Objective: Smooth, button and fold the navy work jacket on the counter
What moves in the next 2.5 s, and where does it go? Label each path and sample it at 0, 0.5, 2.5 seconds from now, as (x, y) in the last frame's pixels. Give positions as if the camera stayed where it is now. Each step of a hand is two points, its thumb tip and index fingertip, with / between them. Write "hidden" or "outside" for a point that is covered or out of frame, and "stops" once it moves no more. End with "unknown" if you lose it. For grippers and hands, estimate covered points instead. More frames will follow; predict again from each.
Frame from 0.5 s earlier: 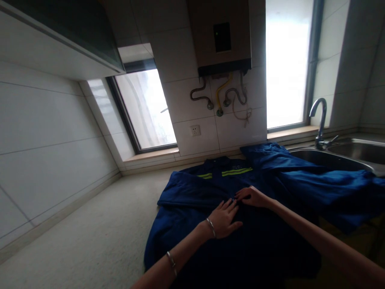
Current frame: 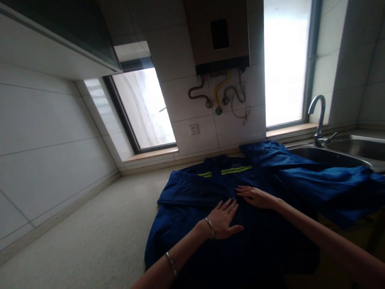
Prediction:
left hand: (243, 231)/(240, 207) (235, 215)/(237, 214) (144, 196)/(137, 193)

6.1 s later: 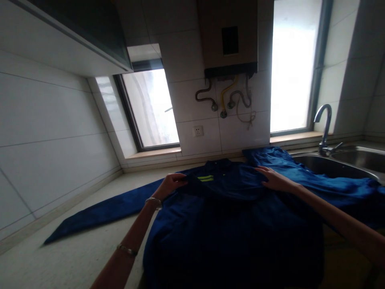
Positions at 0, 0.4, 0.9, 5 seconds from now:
navy work jacket with yellow stripes: (233, 223) (230, 224) (229, 224) (229, 215)
left hand: (188, 182)/(188, 179) (208, 188)/(213, 185) (197, 188)/(201, 184) unknown
right hand: (264, 182)/(255, 168) (219, 193)/(214, 188) (224, 190)/(218, 186) (266, 157)/(267, 156)

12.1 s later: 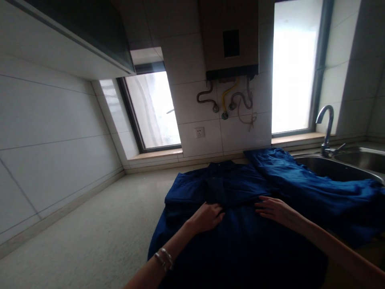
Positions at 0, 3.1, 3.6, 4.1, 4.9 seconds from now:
left hand: (224, 216)/(226, 213) (176, 194)/(177, 195) (167, 196)/(173, 196) (173, 199)/(181, 193) (204, 206)/(208, 203)
right hand: (266, 201)/(259, 198) (273, 188)/(280, 196) (272, 190)/(280, 195) (272, 190)/(277, 195) (258, 184)/(262, 189)

